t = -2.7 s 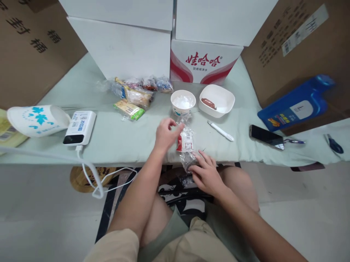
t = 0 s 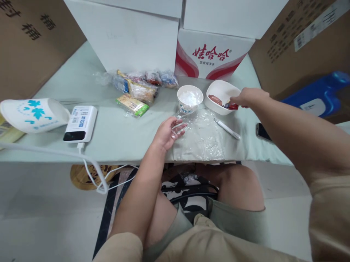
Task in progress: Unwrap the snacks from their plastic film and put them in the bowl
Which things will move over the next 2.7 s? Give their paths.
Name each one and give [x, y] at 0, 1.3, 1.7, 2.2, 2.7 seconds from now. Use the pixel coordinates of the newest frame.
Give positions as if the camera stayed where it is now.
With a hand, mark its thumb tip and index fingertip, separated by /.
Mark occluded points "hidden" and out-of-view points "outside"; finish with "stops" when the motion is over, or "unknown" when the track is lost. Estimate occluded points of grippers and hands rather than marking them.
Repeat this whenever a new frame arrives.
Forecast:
clear plastic film: [200, 135] [210, 141] [212, 143] [207, 135] [203, 136]
left hand: [178, 119]/[177, 120] [191, 164]/[194, 151] [185, 148]/[182, 146] [180, 126]/[173, 126] [180, 130]/[172, 126]
right hand: [229, 98]/[238, 101] [234, 149]/[229, 152] [246, 140]/[238, 142] [229, 148]/[233, 132] [226, 148]/[226, 130]

